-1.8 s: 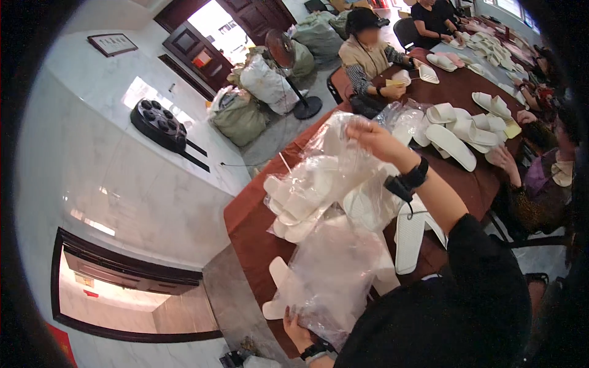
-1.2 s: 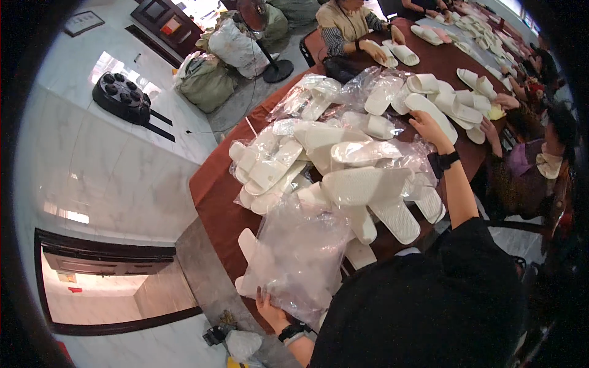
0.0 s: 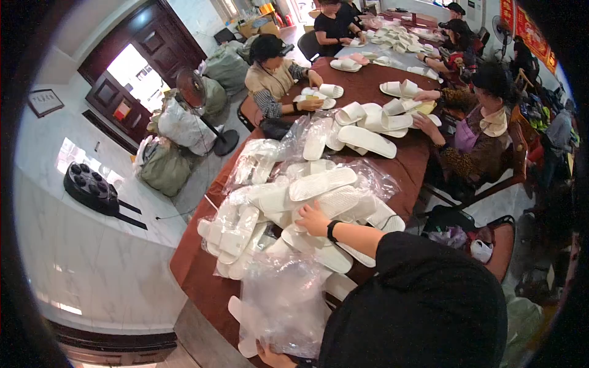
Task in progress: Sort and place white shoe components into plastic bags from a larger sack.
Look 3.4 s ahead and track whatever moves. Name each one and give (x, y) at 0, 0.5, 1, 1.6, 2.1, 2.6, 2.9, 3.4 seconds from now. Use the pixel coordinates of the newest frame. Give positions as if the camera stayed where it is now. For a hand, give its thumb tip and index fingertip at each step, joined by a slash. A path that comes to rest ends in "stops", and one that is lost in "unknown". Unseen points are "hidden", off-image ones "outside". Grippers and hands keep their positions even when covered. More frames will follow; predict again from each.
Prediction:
stack of clear plastic bags: (283, 302) (289, 299) (285, 295) (281, 294) (285, 293) (288, 300) (294, 299) (295, 300)
clear plastic slipper bag: (339, 195) (287, 162) (254, 130) (276, 295) hidden hidden hidden hidden
left hand: (273, 346)/(264, 339) (271, 344)/(260, 337) (267, 335)/(246, 329) (264, 334)/(253, 327) (265, 332)/(261, 329) (272, 330)/(258, 326) (279, 328)/(262, 322) (280, 328)/(261, 324)
right hand: (308, 231)/(297, 220) (296, 129)/(289, 121) (264, 84)/(255, 71) (307, 338)/(294, 343) (324, 338)/(306, 344) (269, 323)/(261, 312) (273, 319)/(268, 310) (269, 313)/(265, 310)

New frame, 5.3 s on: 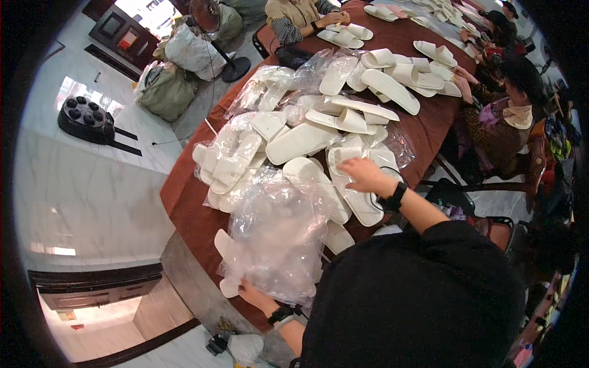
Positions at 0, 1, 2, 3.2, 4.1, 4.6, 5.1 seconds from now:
clear plastic slipper bag: (364, 179) (364, 176) (340, 87) (212, 152) (263, 237) hidden hidden
left hand: (242, 278)/(244, 276) (257, 283)/(252, 284) (256, 282)/(249, 274) (259, 277)/(244, 269) (248, 277)/(247, 270) (251, 279)/(243, 274) (249, 294)/(241, 289)
right hand: (348, 187)/(339, 171) (333, 166)/(333, 160) (338, 34)/(319, 23) (259, 222)/(230, 228) (295, 246)/(272, 232) (303, 182)/(298, 165) (280, 180)/(291, 199)

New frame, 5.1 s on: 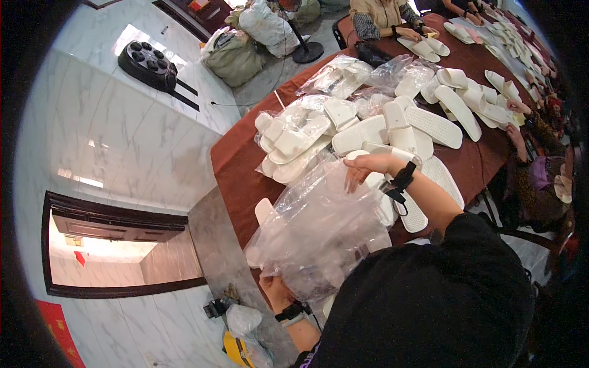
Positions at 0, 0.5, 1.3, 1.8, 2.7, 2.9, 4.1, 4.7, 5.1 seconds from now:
stack of clear plastic bags: (318, 230) (319, 226) (322, 228) (316, 231) (320, 230) (318, 230) (318, 228) (317, 232) (311, 248)
left hand: (277, 268)/(272, 261) (276, 265)/(270, 257) (288, 259)/(286, 253) (294, 257)/(288, 250) (295, 251)/(288, 247) (294, 253)/(287, 251) (296, 254)/(284, 255) (298, 259)/(260, 250) (276, 283)/(254, 283)
right hand: (345, 165)/(349, 187) (365, 137)/(353, 135) (344, 174)/(340, 156) (302, 224)/(288, 212) (320, 208)/(311, 201) (321, 205)/(319, 197) (314, 201)/(310, 195) (297, 216)/(283, 212) (333, 176)/(325, 163)

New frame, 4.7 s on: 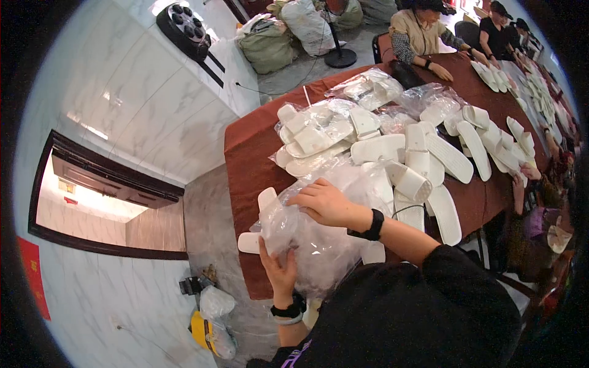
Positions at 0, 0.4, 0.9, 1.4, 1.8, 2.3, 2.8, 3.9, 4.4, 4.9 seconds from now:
stack of clear plastic bags: (322, 230) (305, 246) (304, 245) (300, 237) (307, 232) (300, 245) (302, 239) (282, 239) (280, 236) (286, 232)
clear plastic slipper bag: (318, 159) (318, 159) (324, 158) (328, 113) (394, 63) (296, 146) (296, 240) hidden hidden hidden
clear plastic slipper bag: (320, 131) (320, 131) (320, 131) (320, 131) (320, 131) (320, 131) (320, 131) (320, 131) (315, 123) (349, 105)
left hand: (296, 252)/(261, 236) (263, 273)/(241, 269) (257, 284)/(245, 280) (256, 274)/(255, 275) (263, 265)/(257, 254) (265, 261)/(264, 251) (260, 268)/(266, 255) (250, 279)/(234, 279) (255, 275)/(248, 268) (256, 271)/(249, 257)
right hand: (306, 211)/(294, 203) (345, 181)/(340, 167) (316, 185)/(312, 181) (370, 104)/(366, 96) (421, 79)/(431, 58) (314, 222)/(292, 224) (311, 281)/(296, 286) (307, 172)/(303, 167) (307, 151)/(301, 142) (378, 54)/(371, 43)

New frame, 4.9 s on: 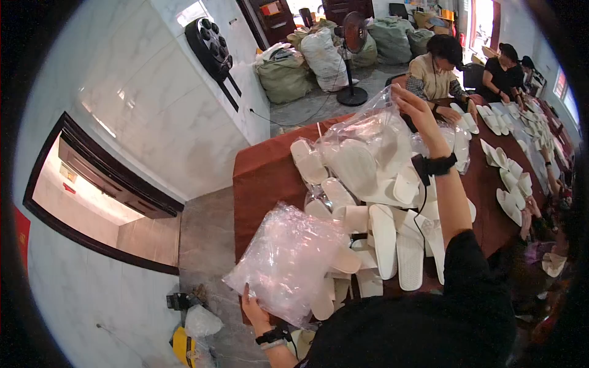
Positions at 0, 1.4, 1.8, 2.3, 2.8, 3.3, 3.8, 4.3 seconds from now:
stack of clear plastic bags: (290, 262) (290, 264) (288, 262) (285, 279) (303, 265) (302, 263) (304, 266) (318, 272)
clear plastic slipper bag: (366, 147) (287, 256) hidden hidden hidden hidden hidden hidden
left hand: (256, 296)/(250, 282) (261, 297)/(263, 294) (252, 301)/(254, 297) (250, 311)/(255, 308) (276, 306)/(273, 300) (285, 301)/(278, 293) (295, 301)/(278, 287) (302, 296)/(290, 279)
right hand: (400, 102)/(394, 90) (317, 331)/(300, 329) (300, 305)/(282, 295) (310, 259)/(301, 234) (281, 285)/(277, 281) (295, 289)/(286, 283) (304, 285)/(298, 281) (285, 252)/(282, 250)

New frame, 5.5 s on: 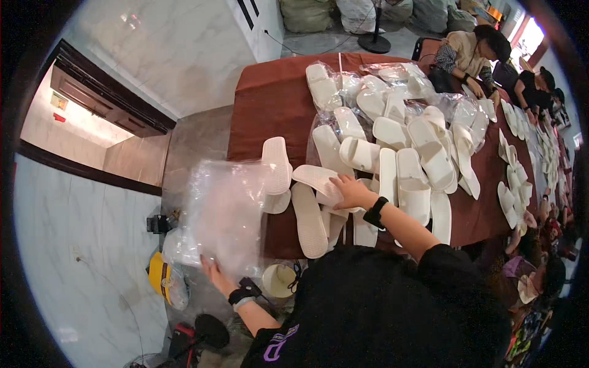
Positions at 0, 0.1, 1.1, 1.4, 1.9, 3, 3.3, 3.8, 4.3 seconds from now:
stack of clear plastic bags: (225, 216) (214, 210) (251, 70) (257, 114) (257, 109) (259, 123) stops
clear plastic slipper bag: (333, 140) (333, 140) (333, 140) (333, 140) (333, 140) (333, 140) (340, 142) (384, 131) (410, 159)
white slipper: (324, 182) (327, 180) (324, 188) (327, 184) (333, 183) (348, 215) (345, 215) (364, 216) (364, 216)
left hand: (222, 260)/(211, 251) (205, 258)/(192, 249) (236, 117)/(232, 108) (246, 153)/(237, 146) (264, 158)/(258, 155) (308, 156)/(298, 137) (325, 147)/(321, 147) (352, 104)/(350, 104) (332, 150)/(338, 151)
right hand: (337, 208)/(333, 179) (338, 212)/(335, 179) (346, 219)/(343, 187) (344, 219)/(341, 184) (318, 210)/(314, 191) (345, 228)/(341, 207) (352, 228)/(350, 209) (365, 201)/(386, 169) (429, 158)/(428, 149)

